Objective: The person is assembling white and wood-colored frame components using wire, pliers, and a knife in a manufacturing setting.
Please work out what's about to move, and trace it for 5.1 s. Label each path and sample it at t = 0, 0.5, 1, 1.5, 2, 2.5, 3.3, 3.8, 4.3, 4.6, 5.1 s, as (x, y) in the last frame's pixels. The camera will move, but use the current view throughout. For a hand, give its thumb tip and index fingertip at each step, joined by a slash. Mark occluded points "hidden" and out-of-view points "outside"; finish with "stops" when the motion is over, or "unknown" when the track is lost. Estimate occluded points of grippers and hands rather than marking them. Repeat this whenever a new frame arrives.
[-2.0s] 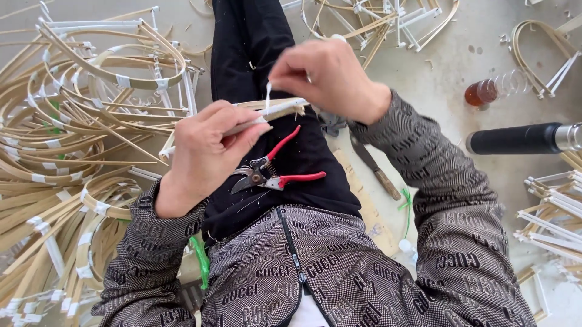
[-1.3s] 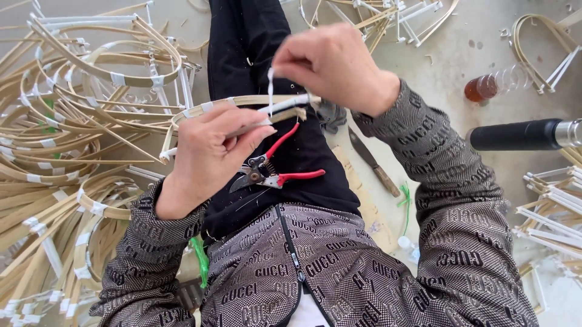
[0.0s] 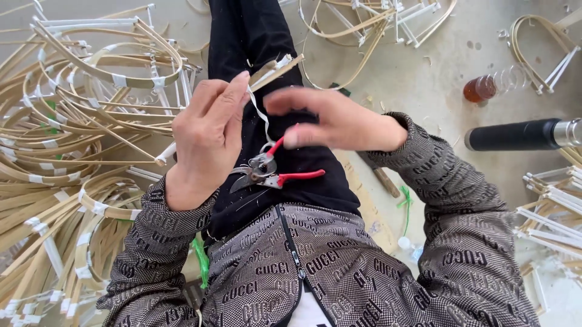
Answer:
curved bamboo frame with white-wrapped crossbars: (233, 102) (231, 102) (238, 118) (233, 117) (230, 111) (226, 117) (229, 114) (228, 122) (223, 126) (225, 125) (229, 129)
left hand: (243, 101)/(248, 77) (244, 106)/(248, 82) (264, 128)/(262, 113) (264, 126)/(264, 113) (246, 111)/(248, 92) (256, 122)/(255, 110) (253, 119)/(258, 101) (252, 119)/(254, 112) (261, 132)/(261, 124) (258, 119)/(259, 109) (266, 134)/(273, 125)
right hand: (285, 141)/(272, 114) (277, 121)/(279, 119) (264, 85)/(274, 74) (283, 89)/(290, 82) (297, 146)/(295, 137) (268, 134)/(275, 122) (287, 154)/(289, 144) (283, 126)/(280, 109) (279, 111)/(274, 111) (271, 137)/(276, 127) (272, 93)/(279, 84)

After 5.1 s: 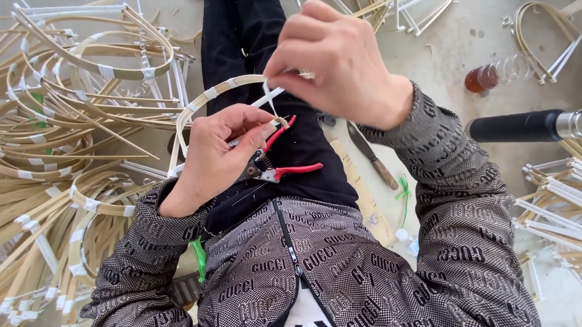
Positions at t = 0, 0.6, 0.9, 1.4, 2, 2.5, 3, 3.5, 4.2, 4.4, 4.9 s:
curved bamboo frame with white-wrapped crossbars: (227, 120) (227, 95) (228, 94) (243, 125) (261, 138) (273, 151) (271, 180) (283, 202) (289, 201) (289, 201) (285, 197)
left hand: (265, 126)/(273, 117) (245, 113)/(255, 100) (242, 107)/(250, 99) (273, 118)/(286, 94) (256, 98)/(268, 39) (243, 80)/(242, 53) (254, 97)/(256, 81) (278, 132)/(280, 118) (287, 151)/(277, 130) (291, 153)/(291, 126) (320, 178)/(301, 103)
right hand: (273, 83)/(280, 73) (304, 113)/(312, 107) (271, 126)/(262, 84) (292, 100)/(288, 89) (318, 77)/(311, 73) (315, 83)/(308, 82) (293, 113)/(290, 109) (300, 139)/(303, 135) (306, 146)/(302, 137) (307, 146)/(303, 137) (310, 139)/(310, 130)

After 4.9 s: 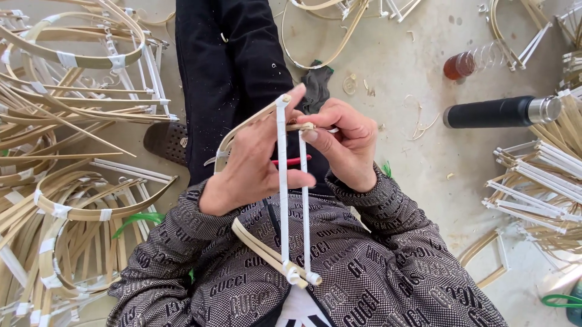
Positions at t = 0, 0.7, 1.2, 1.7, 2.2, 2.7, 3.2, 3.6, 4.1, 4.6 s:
curved bamboo frame with white-wrapped crossbars: (278, 196) (278, 204) (280, 202) (284, 203) (288, 202) (283, 191) (273, 201) (270, 210) (243, 213) (266, 216)
left hand: (316, 178)/(297, 95) (311, 176)/(303, 140) (310, 174)/(303, 142) (314, 178)/(308, 143) (303, 154)/(313, 130) (285, 136)/(298, 117) (277, 130)/(288, 115) (284, 145)/(290, 126) (280, 148)/(294, 133) (277, 149)/(287, 137)
right hand: (305, 133)/(304, 123) (320, 145)/(316, 141) (324, 142)/(317, 151) (324, 142)/(327, 137) (321, 122)/(322, 111) (327, 164)/(313, 156) (304, 120)/(301, 102) (293, 136)/(297, 125) (309, 144)/(289, 127) (293, 149)/(283, 134)

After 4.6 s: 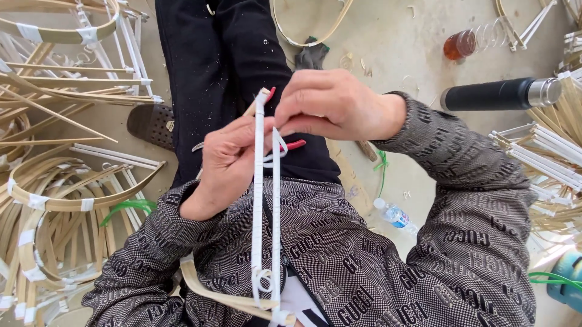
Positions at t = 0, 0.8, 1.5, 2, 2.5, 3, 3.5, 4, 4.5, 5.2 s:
curved bamboo frame with white-wrapped crossbars: (260, 209) (247, 200) (256, 195) (269, 188) (263, 188) (264, 173) (223, 181) (154, 157) (159, 164) (234, 201)
left hand: (271, 138)/(281, 125) (254, 152)/(261, 132) (270, 147)/(279, 133) (281, 134)/(289, 121) (272, 128)/(285, 114) (263, 117)/(275, 96) (263, 103)/(275, 87) (251, 105)/(270, 89) (252, 110)/(273, 107) (271, 130)/(287, 110)
right hand: (288, 138)/(278, 122) (286, 169)/(296, 171) (299, 140)/(306, 137) (288, 107)/(287, 93) (290, 91)/(295, 72) (303, 128)/(294, 118) (294, 98)/(299, 87) (283, 91)/(287, 78) (278, 96)/(281, 83) (261, 79)/(239, 67)

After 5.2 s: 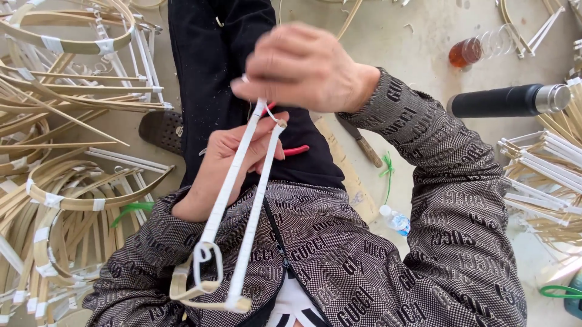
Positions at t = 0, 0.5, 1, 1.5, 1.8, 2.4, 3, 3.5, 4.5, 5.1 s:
curved bamboo frame with white-wrapped crossbars: (236, 205) (251, 193) (250, 199) (258, 202) (256, 201) (249, 200) (234, 202) (200, 190) (212, 188) (231, 195)
left hand: (272, 137)/(287, 118) (254, 125)/(261, 103) (250, 126)/(255, 101) (262, 128)/(277, 116) (263, 128)/(277, 111) (264, 127)/(275, 107) (265, 128)/(278, 108) (261, 130)/(277, 115) (273, 128)/(287, 113) (276, 134)/(288, 119)
right hand: (261, 89)/(241, 79) (258, 116)/(256, 105) (293, 144)/(276, 139) (270, 121)/(256, 109) (275, 124)/(260, 112) (277, 116)/(264, 105) (280, 121)/(272, 111) (282, 123)/(258, 112) (288, 121)/(282, 114) (290, 121)/(277, 109)

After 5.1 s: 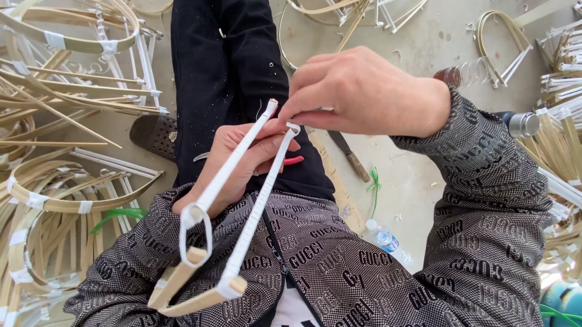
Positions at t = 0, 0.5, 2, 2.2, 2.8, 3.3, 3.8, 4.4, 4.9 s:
curved bamboo frame with white-wrapped crossbars: (235, 198) (247, 211) (171, 194) (149, 200) (123, 202) (124, 184) (129, 190) (139, 213) (227, 167)
left hand: (280, 139)/(292, 125) (283, 145)/(295, 138) (241, 127)/(252, 107) (239, 133)/(253, 112) (233, 141)/(247, 109) (242, 139)/(262, 114) (209, 97)/(207, 50) (198, 145)/(182, 114) (229, 106)/(226, 80)
right hand: (298, 125)/(286, 113) (289, 140)/(286, 126) (258, 116)/(258, 116) (261, 123)/(268, 123) (260, 140)/(260, 117) (264, 131)/(280, 129) (239, 144)/(226, 129) (220, 167)/(208, 153) (224, 153)/(214, 149)

